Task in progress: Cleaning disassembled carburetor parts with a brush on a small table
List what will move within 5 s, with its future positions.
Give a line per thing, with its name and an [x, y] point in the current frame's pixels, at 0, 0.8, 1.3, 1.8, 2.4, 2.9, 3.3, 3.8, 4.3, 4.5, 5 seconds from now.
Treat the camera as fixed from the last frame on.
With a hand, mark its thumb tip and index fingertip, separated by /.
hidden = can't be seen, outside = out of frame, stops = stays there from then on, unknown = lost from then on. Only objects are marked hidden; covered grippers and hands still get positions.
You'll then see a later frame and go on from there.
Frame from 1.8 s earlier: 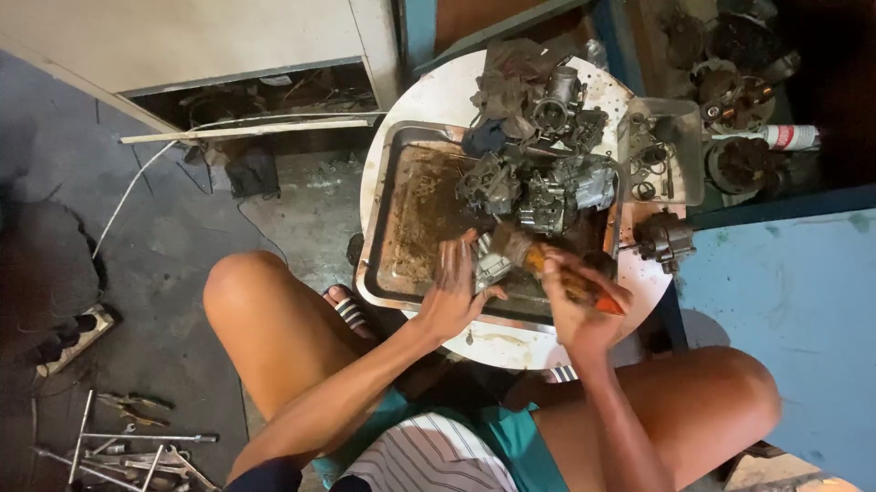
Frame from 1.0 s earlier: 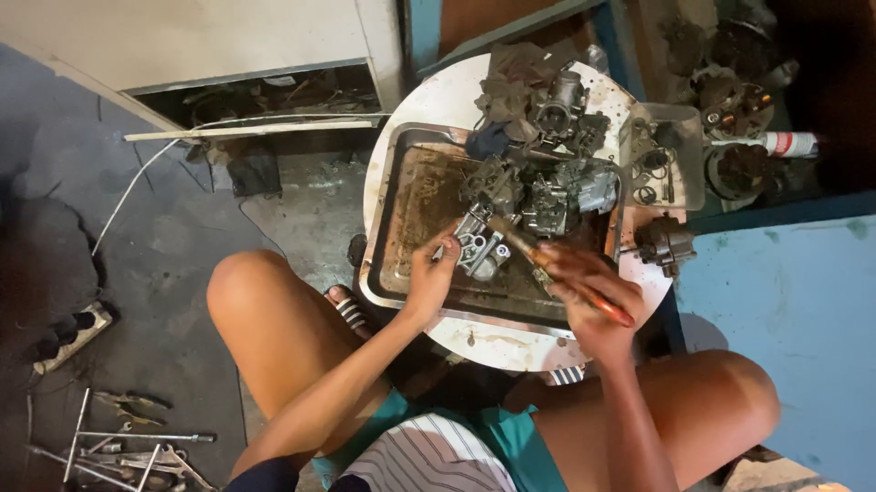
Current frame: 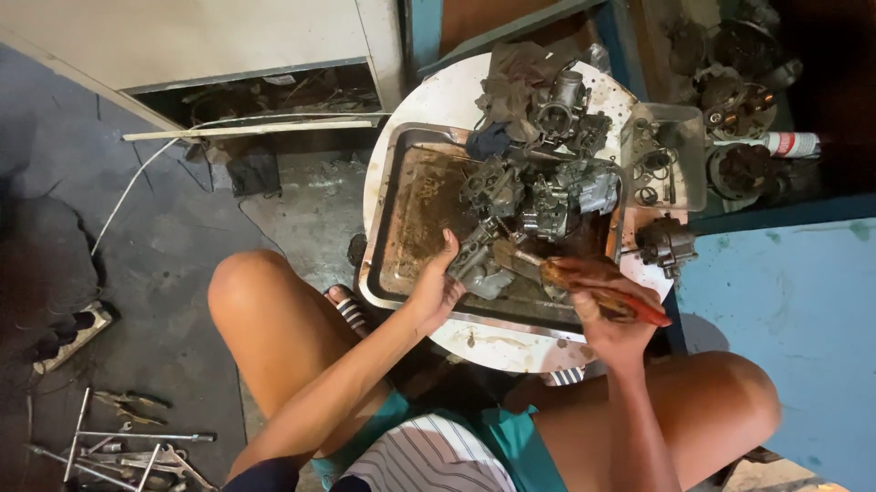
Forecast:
small silver carburetor part: [479, 261] [477, 259] [482, 255] [467, 242] [467, 240] [471, 245] [471, 250] [465, 245] [467, 244] [463, 247] [473, 256]
orange-handled paintbrush: [572, 279] [569, 264] [565, 261] [552, 278] [550, 277] [553, 275] [558, 278] [542, 284] [556, 263] [550, 278] [545, 282]
left hand: [456, 219]/[480, 244] [459, 236]/[484, 243] [461, 226]/[491, 239] [447, 227]/[472, 233] [444, 220]/[473, 231] [442, 220]/[479, 232] [449, 224]/[474, 238] [446, 217]/[472, 241] [445, 223]/[477, 233] [445, 224]/[478, 234] [454, 233]/[485, 244]
right hand: [560, 288]/[571, 285] [566, 254]/[585, 270] [551, 258]/[581, 259] [532, 267]/[549, 267] [538, 263]/[552, 275] [547, 268]/[560, 278] [554, 268]/[567, 278] [540, 271]/[551, 285] [551, 264]/[561, 271] [532, 267]/[554, 273] [539, 276]/[541, 283]

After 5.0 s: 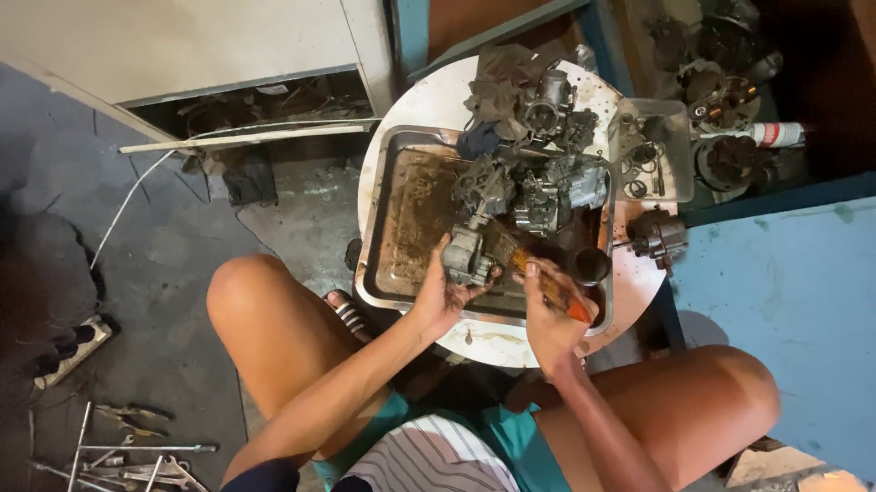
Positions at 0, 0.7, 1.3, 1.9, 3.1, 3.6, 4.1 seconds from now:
orange-handled paintbrush: [538, 275] [555, 256] [554, 256] [561, 250] [540, 278] [543, 274] [553, 273]
left hand: [447, 231]/[478, 241] [463, 244]/[474, 254] [457, 242]/[467, 247] [463, 244]/[467, 256] [445, 222]/[453, 241] [447, 226]/[462, 230] [446, 219]/[478, 232]
right hand: [532, 269]/[534, 276] [550, 242]/[562, 250] [547, 239]/[563, 253] [560, 239]/[564, 250] [531, 263]/[544, 276] [528, 258]/[545, 269] [551, 263]/[561, 273]

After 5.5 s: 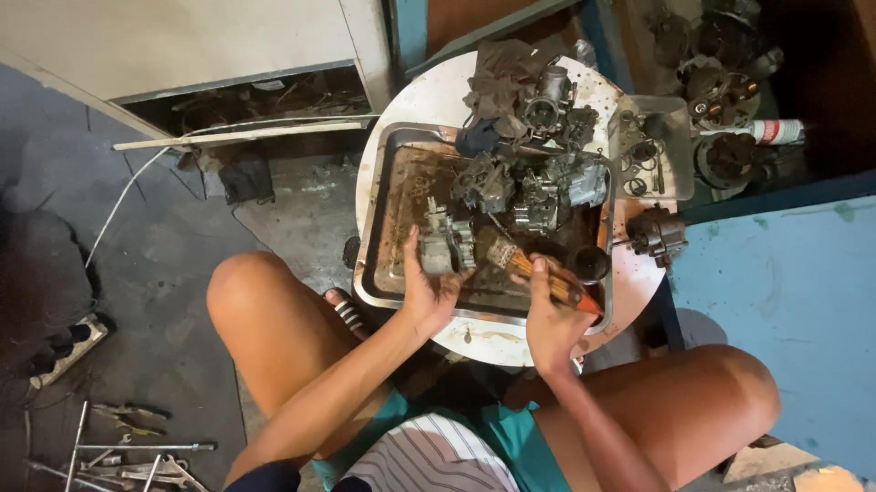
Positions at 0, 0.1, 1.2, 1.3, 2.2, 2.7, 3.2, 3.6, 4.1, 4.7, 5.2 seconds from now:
orange-handled paintbrush: [535, 272] [535, 281] [534, 279] [549, 276] [532, 282] [536, 286] [533, 291] [534, 292] [537, 280] [545, 286] [541, 290]
left hand: [419, 225]/[421, 241] [413, 227]/[439, 242] [413, 214]/[455, 244] [410, 210]/[459, 232] [421, 217]/[458, 220] [423, 218]/[438, 235] [434, 227]/[445, 230] [427, 229]/[454, 231] [431, 216]/[455, 228] [435, 220]/[463, 225] [427, 221]/[463, 231]
right hand: [537, 262]/[540, 263] [543, 271]/[544, 275] [531, 269]/[579, 276] [542, 272]/[559, 278] [532, 278]/[550, 282] [533, 284]/[548, 284] [523, 282]/[537, 287] [515, 299]/[516, 296] [536, 294]/[541, 296] [540, 292]/[542, 295] [532, 293]/[538, 294]

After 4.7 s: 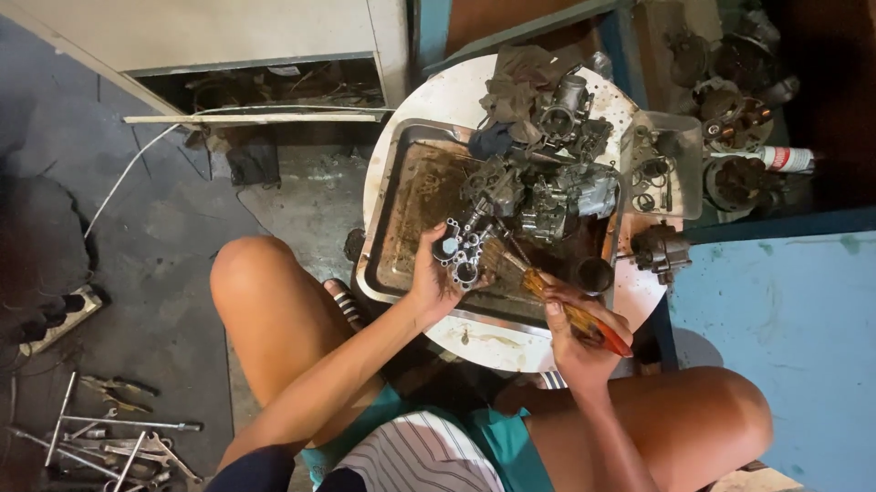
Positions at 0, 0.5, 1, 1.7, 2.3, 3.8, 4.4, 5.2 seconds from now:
small silver carburetor part: [461, 249] [455, 253] [462, 260] [467, 261] [472, 269] [460, 258] [461, 254] [474, 260]
orange-handled paintbrush: [552, 294] [547, 297] [531, 298] [545, 298] [523, 301] [529, 292] [529, 290] [548, 281]
left hand: [445, 219]/[472, 226] [438, 219]/[472, 232] [445, 225]/[469, 240] [460, 221]/[484, 254] [460, 225]/[473, 253] [446, 231]/[431, 256] [443, 237]/[440, 237] [446, 236]/[449, 236]
right hand: [546, 299]/[548, 302] [538, 300]/[543, 301] [527, 303]/[532, 313] [536, 297]/[543, 310] [505, 296]/[511, 296] [523, 279]/[530, 288] [522, 289]/[531, 297] [548, 280]/[553, 294]

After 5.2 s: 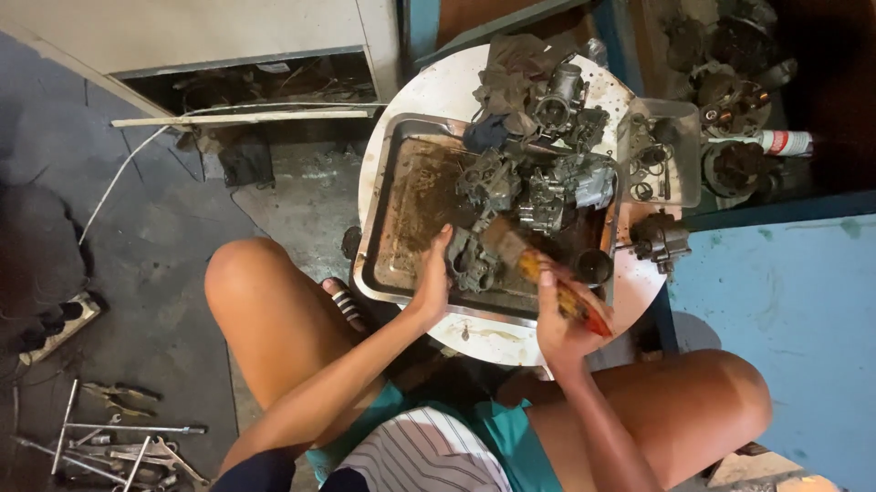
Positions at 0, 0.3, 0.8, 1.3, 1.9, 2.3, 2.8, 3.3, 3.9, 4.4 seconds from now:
left hand: [442, 232]/[445, 231] [450, 228]/[443, 231] [460, 230]/[442, 230] [459, 236]/[452, 228] [457, 238]/[456, 228] [447, 239]/[454, 228] [457, 243]/[450, 231] [462, 240]/[459, 229] [464, 241]/[467, 237] [447, 240]/[448, 237]
right hand: [546, 275]/[551, 288] [538, 265]/[550, 278] [527, 273]/[534, 278] [533, 276]/[541, 283] [537, 273]/[540, 277] [535, 278]/[545, 283] [519, 270]/[548, 266] [541, 263]/[543, 260] [553, 262]/[552, 259] [561, 265]/[597, 270]

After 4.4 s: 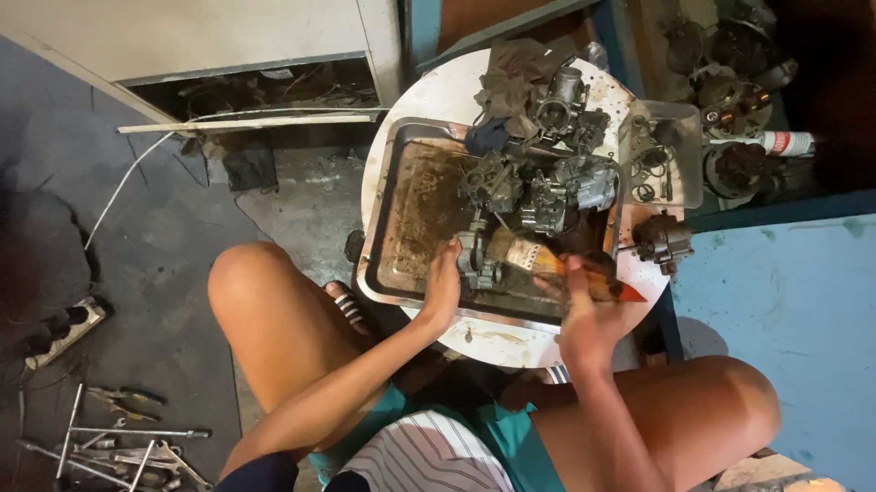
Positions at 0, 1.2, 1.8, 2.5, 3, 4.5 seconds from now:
small silver carburetor part: [475, 256] [484, 255] [477, 259] [476, 282] [482, 283] [484, 254]
orange-handled paintbrush: [560, 267] [542, 271] [561, 261] [534, 282] [541, 275] [565, 266]
left hand: [449, 242]/[449, 239] [469, 242]/[474, 245] [453, 241]/[461, 239] [461, 241]/[477, 263] [467, 243]/[477, 261] [456, 236]/[452, 229]
right hand: [563, 266]/[599, 271] [543, 261]/[541, 259] [552, 260]/[565, 256] [521, 280]/[528, 289] [537, 274]/[540, 277] [558, 253]/[585, 255]

